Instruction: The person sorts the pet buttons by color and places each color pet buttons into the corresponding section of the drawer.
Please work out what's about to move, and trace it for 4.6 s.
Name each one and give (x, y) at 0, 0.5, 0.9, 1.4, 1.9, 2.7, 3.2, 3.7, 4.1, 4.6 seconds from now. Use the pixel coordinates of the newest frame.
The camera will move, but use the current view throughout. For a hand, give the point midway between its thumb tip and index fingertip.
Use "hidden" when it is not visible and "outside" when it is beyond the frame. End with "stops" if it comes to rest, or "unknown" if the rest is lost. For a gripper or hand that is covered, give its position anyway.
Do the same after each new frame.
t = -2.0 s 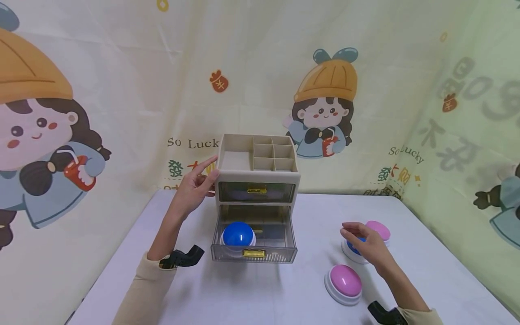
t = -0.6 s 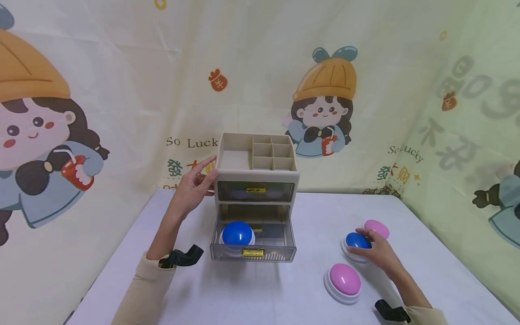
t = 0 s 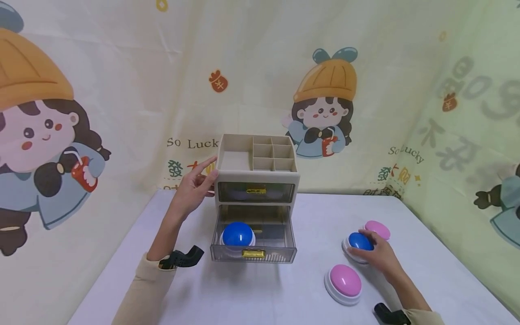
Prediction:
blue pet button: (359, 245) (364, 240) (362, 236) (355, 235) (342, 236) (327, 235) (322, 232) (315, 228) (308, 223) (296, 223)
right hand: (357, 241) (364, 234) (363, 231) (355, 233) (342, 233) (327, 232) (320, 229) (311, 226) (306, 221) (294, 220)

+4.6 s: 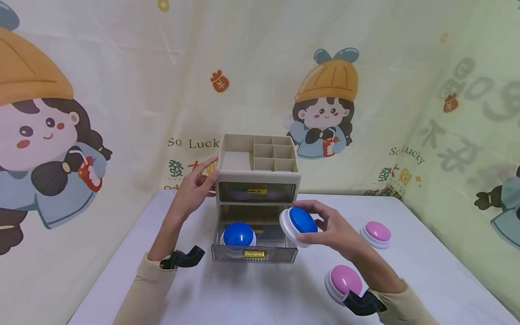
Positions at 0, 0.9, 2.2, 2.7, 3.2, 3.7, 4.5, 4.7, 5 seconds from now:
blue pet button: (299, 225) (284, 220) (274, 236) stops
right hand: (297, 221) (278, 219) (270, 225) (269, 229) (267, 240) (262, 259) (260, 288) (258, 290) (256, 290)

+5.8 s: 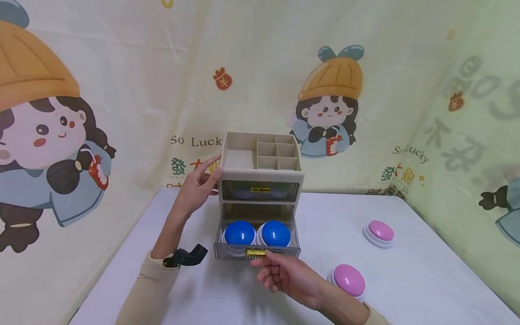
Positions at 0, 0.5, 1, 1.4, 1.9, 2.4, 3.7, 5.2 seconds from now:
translucent drawer with gold handle: (257, 244) (261, 239) (262, 237) (261, 216) (260, 214) stops
translucent drawer with gold handle: hidden hidden hidden (256, 233) (256, 233) (256, 233) (257, 232) (258, 249)
right hand: (258, 263) (263, 255) (264, 250) (261, 224) (260, 218) (259, 222) (258, 238) (260, 260)

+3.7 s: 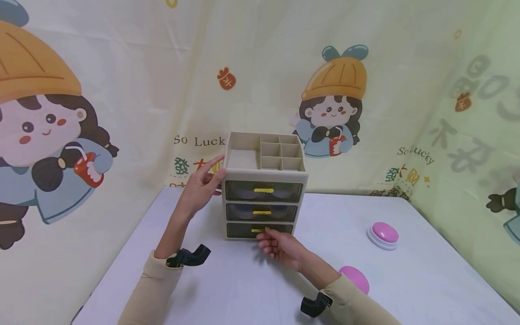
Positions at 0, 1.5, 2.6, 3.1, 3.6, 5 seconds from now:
translucent drawer with gold handle: (259, 230) (260, 247) (258, 254) stops
right hand: (260, 237) (261, 259) (259, 277) (263, 292) (283, 287) (336, 271)

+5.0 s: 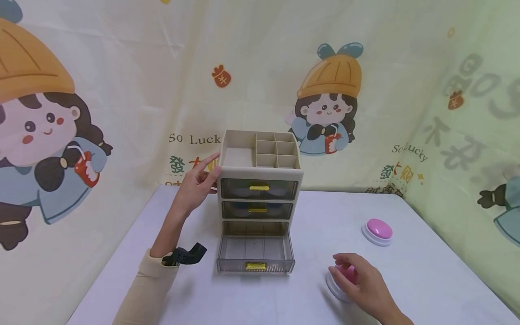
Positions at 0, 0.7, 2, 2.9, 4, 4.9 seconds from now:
pink pet button: (344, 280) (346, 280) (343, 274) (322, 281) (288, 258) (264, 240)
right hand: (334, 269) (340, 275) (338, 269) (315, 281) (277, 261) (255, 240)

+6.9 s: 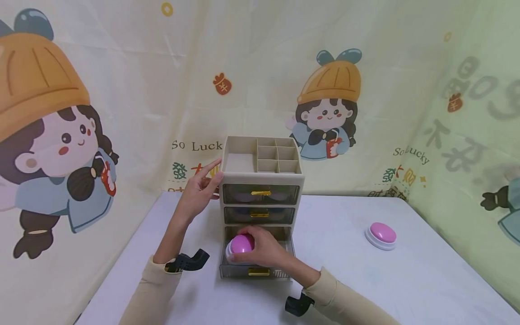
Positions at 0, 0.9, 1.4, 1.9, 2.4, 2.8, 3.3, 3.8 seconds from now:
right hand: (233, 248) (233, 243) (245, 241) (264, 234) (286, 227) (296, 224) (305, 220) (315, 217)

